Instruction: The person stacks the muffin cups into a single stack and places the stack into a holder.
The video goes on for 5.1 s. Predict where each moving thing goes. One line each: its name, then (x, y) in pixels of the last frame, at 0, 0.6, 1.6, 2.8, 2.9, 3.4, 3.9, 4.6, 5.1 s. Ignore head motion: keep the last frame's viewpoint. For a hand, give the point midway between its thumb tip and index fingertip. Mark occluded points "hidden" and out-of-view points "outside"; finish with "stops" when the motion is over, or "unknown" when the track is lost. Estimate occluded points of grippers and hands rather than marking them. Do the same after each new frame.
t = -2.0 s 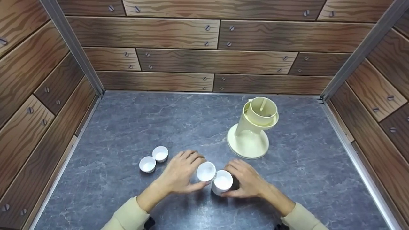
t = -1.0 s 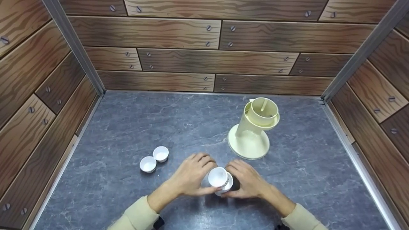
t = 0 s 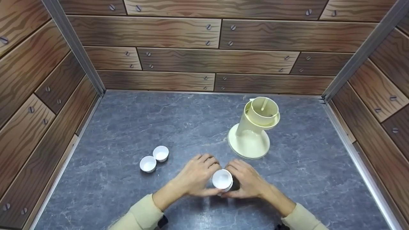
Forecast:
left hand: (227, 180) (228, 181) (228, 182) (214, 177) (212, 176) (198, 168) (189, 162) (180, 156) (175, 154)

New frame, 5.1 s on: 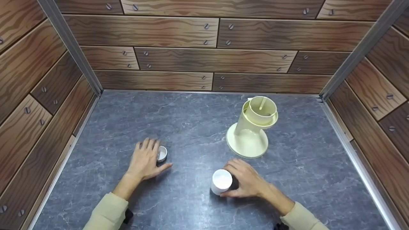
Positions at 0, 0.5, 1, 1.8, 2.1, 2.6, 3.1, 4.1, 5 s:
white muffin cup: (162, 153) (162, 153) (161, 153) (162, 153) (164, 152) (173, 155) (182, 160) (199, 168) (209, 173)
left hand: (173, 154) (170, 154) (168, 155) (168, 155) (171, 154) (180, 156) (190, 161) (208, 168) (218, 173)

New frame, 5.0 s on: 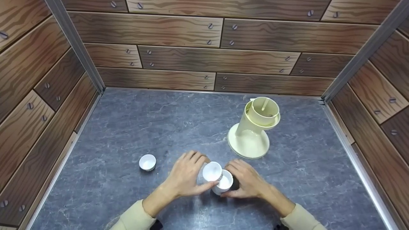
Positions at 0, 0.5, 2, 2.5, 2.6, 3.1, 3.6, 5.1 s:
white muffin cup: (212, 172) (217, 175) (224, 179) stops
left hand: (219, 173) (225, 176) (230, 180) (230, 180) (230, 180) (229, 180) (228, 181) (193, 167)

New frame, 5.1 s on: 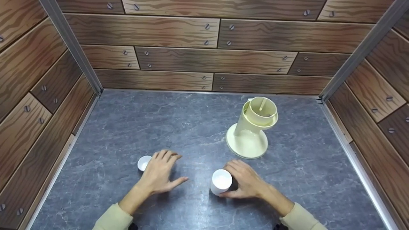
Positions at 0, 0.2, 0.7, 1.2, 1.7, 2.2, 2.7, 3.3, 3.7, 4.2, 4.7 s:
white muffin cup: (144, 164) (144, 164) (144, 164) (144, 164) (144, 164) (146, 163) (146, 164) (151, 165) (157, 166) (168, 167) (180, 170)
left hand: (192, 168) (187, 167) (175, 162) (164, 160) (158, 162) (156, 164) (155, 165) (160, 167) (167, 167) (177, 168) (188, 171)

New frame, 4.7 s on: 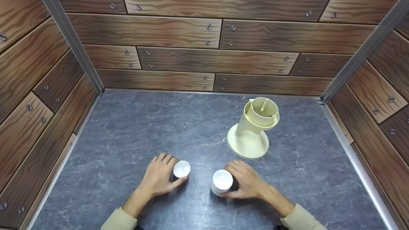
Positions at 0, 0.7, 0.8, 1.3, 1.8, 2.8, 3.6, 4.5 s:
white muffin cup: (181, 169) (194, 171) (196, 171) (202, 172) (205, 172) (217, 176) (222, 177) (223, 179)
left hand: (189, 171) (202, 172) (203, 172) (210, 173) (213, 174) (224, 178) (229, 179) (229, 181)

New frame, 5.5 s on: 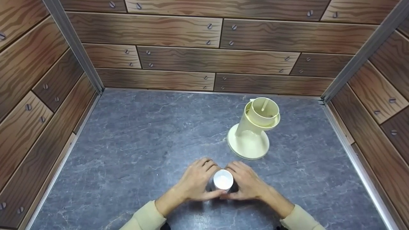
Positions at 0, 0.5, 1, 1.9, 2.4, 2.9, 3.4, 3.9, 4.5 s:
stack of white muffin cups: (223, 181) (223, 181) (223, 181) (226, 176) (227, 171) (233, 166) (239, 159) (245, 150) (251, 138)
white muffin cup: (224, 180) (223, 179) (224, 179) (227, 174) (228, 170) (234, 164) (240, 157) (245, 149) (252, 137)
left hand: (229, 182) (228, 183) (228, 183) (231, 176) (231, 172) (235, 168) (241, 161) (246, 152) (251, 141)
right hand: (227, 187) (226, 187) (226, 186) (229, 180) (232, 176) (238, 170) (244, 163) (249, 154) (254, 143)

